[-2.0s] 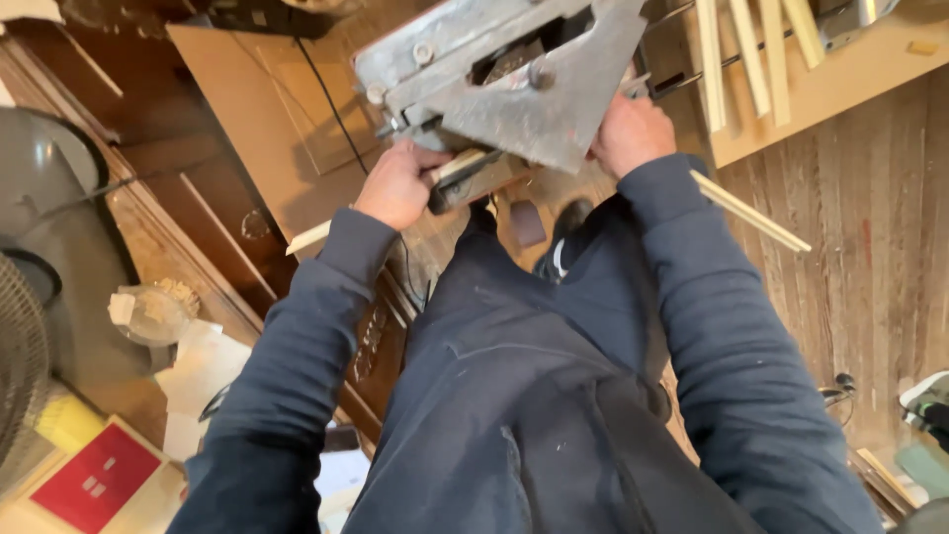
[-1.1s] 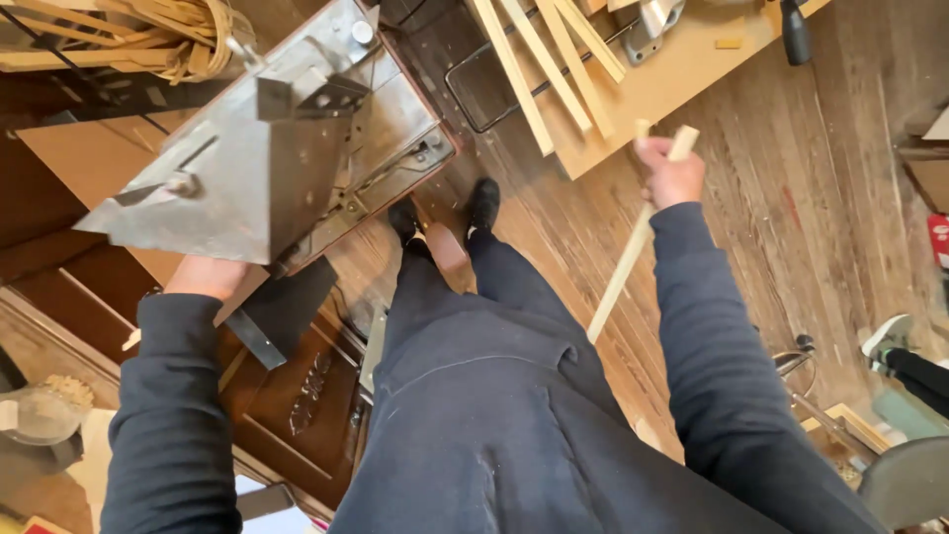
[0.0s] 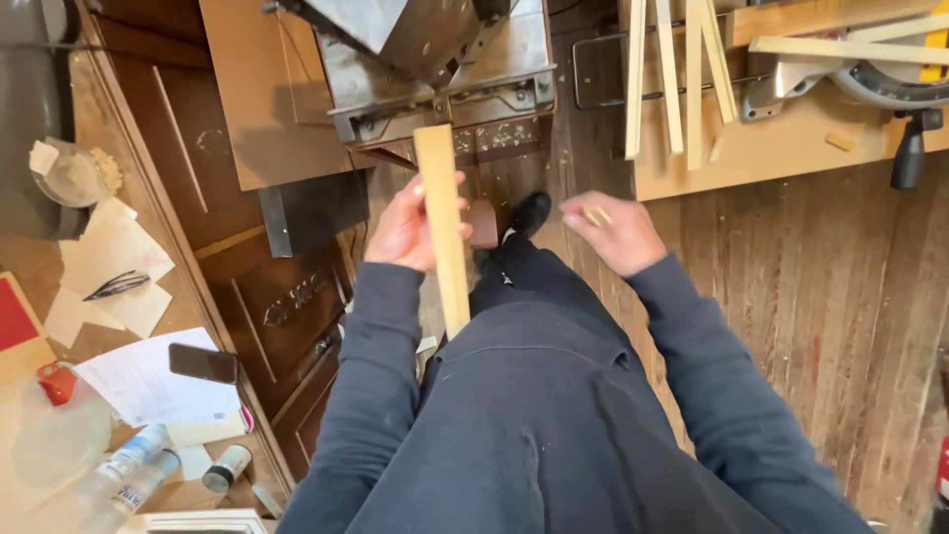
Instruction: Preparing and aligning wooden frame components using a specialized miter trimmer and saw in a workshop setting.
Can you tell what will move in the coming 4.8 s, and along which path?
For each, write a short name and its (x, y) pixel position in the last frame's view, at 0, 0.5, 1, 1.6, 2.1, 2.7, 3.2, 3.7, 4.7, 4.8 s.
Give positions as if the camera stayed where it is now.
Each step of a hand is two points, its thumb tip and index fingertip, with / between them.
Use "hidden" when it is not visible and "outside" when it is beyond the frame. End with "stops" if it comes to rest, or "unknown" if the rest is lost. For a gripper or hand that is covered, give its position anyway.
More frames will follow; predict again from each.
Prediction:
long pale wooden strip: (437, 223) (451, 293) (469, 328) (455, 319) (505, 262) (571, 224) (608, 205) (569, 233) (612, 204) (654, 189)
long pale wooden strip: (452, 223) (460, 300) (477, 339) (457, 346) (516, 285) (605, 229) (632, 215) (569, 250) (630, 216) (673, 201)
long thin wooden strip: (596, 217) (517, 295) (536, 346) (652, 326) (769, 321) (803, 228) (845, 201) (741, 253) (732, 263) (725, 249)
small pale wood offcut: hidden hidden hidden hidden (776, 213) (730, 150) stops
left hand: (423, 184)/(441, 167) (437, 251)/(463, 234) (449, 296)/(470, 260) (485, 327)/(489, 289) (569, 275)/(573, 247) (625, 233)/(626, 199) (667, 219)/(673, 184) (645, 257)/(659, 233) (582, 258)/(592, 262) (616, 250)/(624, 255)
right hand: (570, 218)/(569, 207) (467, 236)/(467, 232) (483, 271)/(490, 268) (652, 251)/(660, 246) (769, 220)/(770, 218) (834, 129)/(816, 138) (816, 175)/(791, 184) (695, 242)/(693, 244) (688, 236)/(678, 224) (677, 232)/(666, 220)

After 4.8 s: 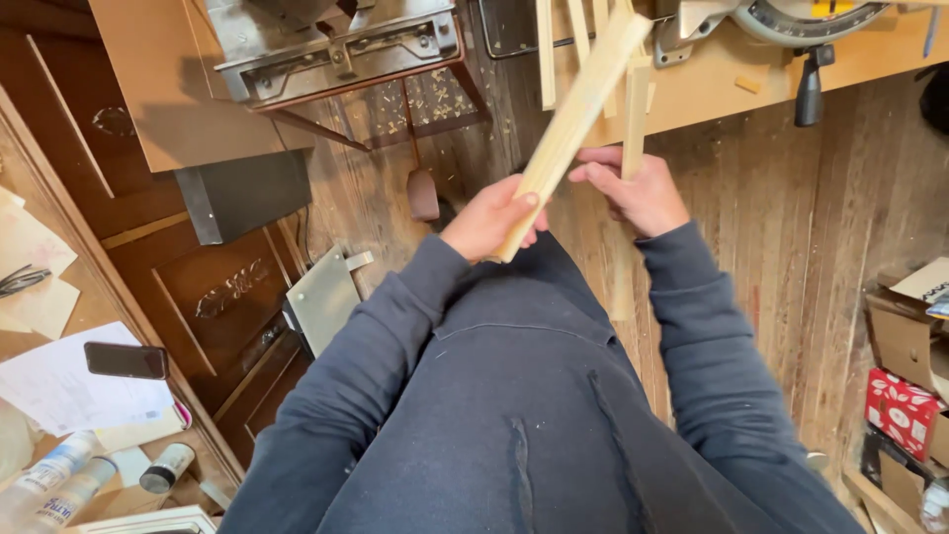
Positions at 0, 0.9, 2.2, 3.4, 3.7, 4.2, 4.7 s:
long pale wooden strip: (564, 133) (506, 25) (478, 61) (620, 128) (626, 78) (574, 3) (629, 47)
long pale wooden strip: (578, 141) (700, 105) (632, 179) (631, 134) stops
long thin wooden strip: (630, 185) (732, 143) (671, 170) (666, 125) stops
long pale wooden strip: (544, 53) (544, 53) (544, 53) (544, 53) (544, 53) (544, 53) outside
long pale wooden strip: (578, 33) (578, 33) (578, 33) (578, 33) (578, 33) (578, 33) outside
left hand: (533, 199)/(543, 205) (526, 67)/(526, 85) (500, 161)/(507, 166) (559, 170)/(571, 211) (569, 196)/(581, 215) (515, 164)/(511, 147) (541, 39)/(540, 2)
right hand: (588, 173)/(578, 164) (697, 119)/(691, 127) (648, 171)/(643, 171) (601, 172)/(580, 160) (607, 124)/(589, 124) (575, 45)/(586, 42) (618, 103)/(621, 102)

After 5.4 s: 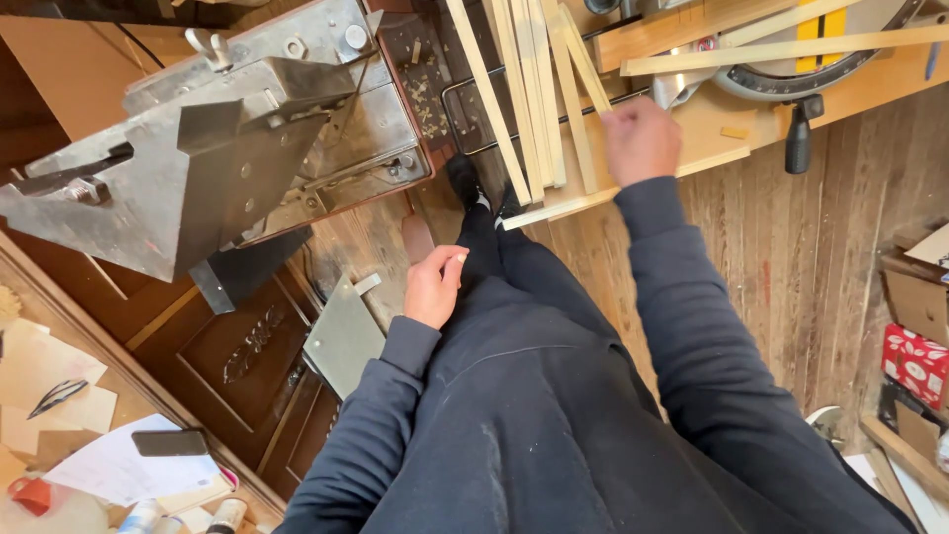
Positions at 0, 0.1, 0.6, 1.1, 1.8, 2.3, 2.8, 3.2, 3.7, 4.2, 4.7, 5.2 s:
long tan wooden strip: (572, 98) (572, 98) (567, 105) (554, 96) (562, 93) (546, 86) (550, 97) stops
short wooden strip: (586, 62) (587, 75) (590, 81) (590, 81) (590, 81) (590, 81) (590, 74) (595, 101) (581, 247) (869, 185) outside outside
left hand: (460, 257)/(464, 253) (461, 255)/(464, 251) (472, 251)/(473, 248) (469, 253)/(470, 249) (473, 259)/(473, 254) (475, 261)/(475, 256) (477, 263)/(476, 259) (483, 262)/(486, 258) (596, 259)/(611, 233) (837, 196)/(844, 174) (899, 182)/(899, 152) (932, 180)/(916, 154)
right hand: (601, 118)/(613, 125) (611, 136)/(620, 149) (580, 163)/(565, 170) (562, 162)/(568, 163) (558, 145)/(550, 144) (557, 151)/(550, 158) (625, 147)/(618, 142) (613, 165)/(610, 155) (596, 272)/(579, 262) outside outside outside

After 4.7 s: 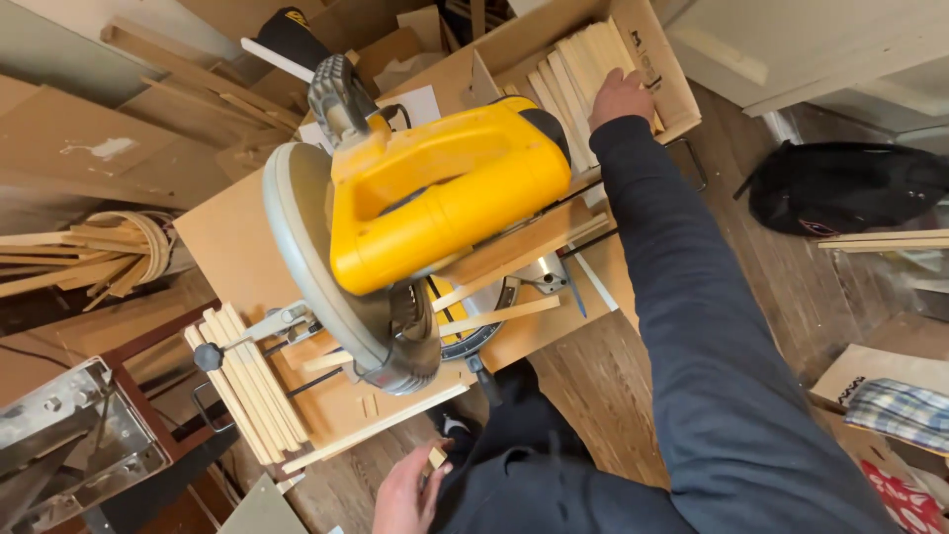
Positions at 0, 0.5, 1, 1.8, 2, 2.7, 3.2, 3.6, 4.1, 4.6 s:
short wooden strip: (437, 458) (445, 463) (382, 514) outside outside outside outside outside outside outside
short mitered wooden strip: (627, 67) (617, 52) (542, 385) outside outside outside outside outside outside outside
small orange-tan wood offcut: (448, 378) (448, 378) (448, 378) (448, 378) (448, 378) (448, 378) (448, 374) (401, 385) (383, 398) (327, 458)
left hand: (446, 467)/(444, 443) (453, 472)/(442, 449) (390, 504)/(402, 493) outside outside outside outside outside outside outside
right hand: (602, 109)/(619, 88) (623, 79)/(639, 72) (530, 404)/(528, 394) (367, 420)/(379, 407) (361, 413)/(373, 389) (363, 409)/(371, 391) (447, 372)/(441, 368) (401, 392)/(401, 389) (377, 421)/(385, 418) (370, 409)/(381, 404)

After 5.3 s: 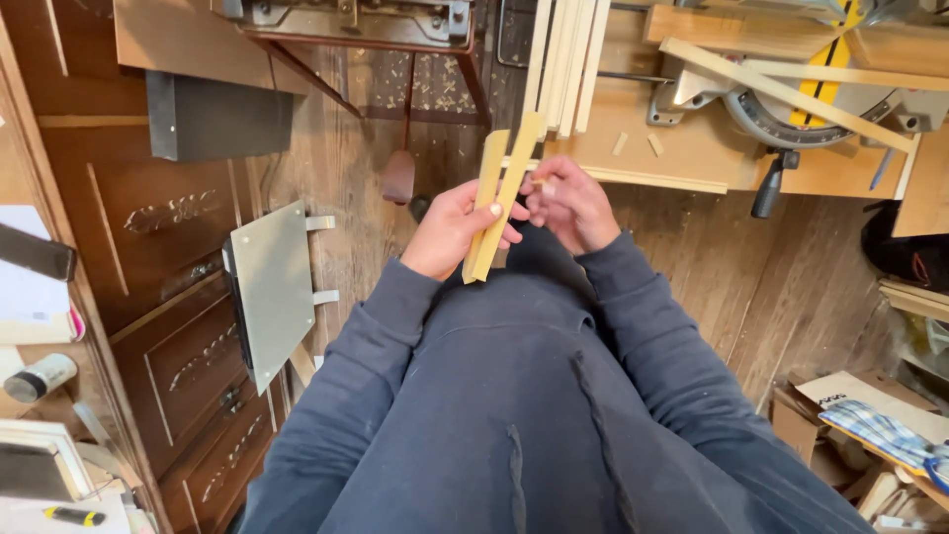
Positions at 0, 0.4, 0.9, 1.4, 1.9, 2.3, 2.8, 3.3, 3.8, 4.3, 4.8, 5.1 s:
short wooden strip: (507, 196) (487, 220) (452, 215) (468, 224) (471, 197) (473, 233) (442, 218) (431, 229) (427, 229) (355, 236) (305, 267) (280, 149)
short mitered wooden strip: (483, 205) (467, 225) (441, 226) (417, 166) (460, 183) (472, 222) (427, 221) (417, 230) (415, 232) (352, 244) (303, 273) (278, 156)
left hand: (495, 207)/(514, 191) (472, 226)/(489, 213) (414, 227)/(427, 213) (405, 153)/(404, 139) (449, 189)/(448, 163) (434, 240)/(427, 236) (394, 199)/(392, 171) (394, 189)/(380, 164) (399, 189)/(384, 162) (313, 216)/(306, 208) (299, 256)/(324, 257) (253, 173)/(276, 164)
right hand: (551, 186)/(538, 172) (487, 195)/(485, 195) (458, 225)/(469, 211) (453, 208)/(457, 194) (471, 173)/(466, 172) (517, 148)/(515, 150) (444, 244)/(455, 238) (431, 243)/(439, 249) (418, 250)/(429, 248) (388, 250)/(404, 239) (329, 246)/(338, 243) (261, 166)/(260, 151)

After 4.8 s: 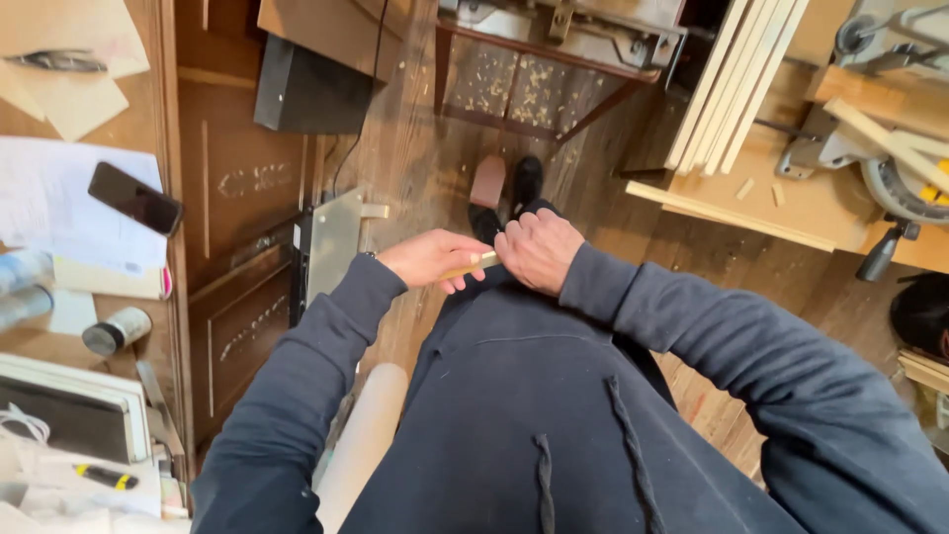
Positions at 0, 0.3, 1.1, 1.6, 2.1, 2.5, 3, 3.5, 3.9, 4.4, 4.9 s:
short wooden strip: (477, 263) (508, 146) outside outside outside outside outside outside outside outside outside
short mitered wooden strip: (474, 268) (505, 153) outside outside outside outside outside outside outside outside outside
left hand: (473, 251)/(488, 255) (465, 164)/(478, 158) outside outside outside outside outside outside outside outside (469, 21)/(489, 20)
right hand: (511, 247)/(521, 245) (507, 162)/(508, 148) (449, 15)/outside (461, 7)/outside (460, 20)/outside (457, 25)/outside (459, 31)/outside (467, 30)/outside (466, 21)/outside (477, 17)/outside (471, 21)/outside

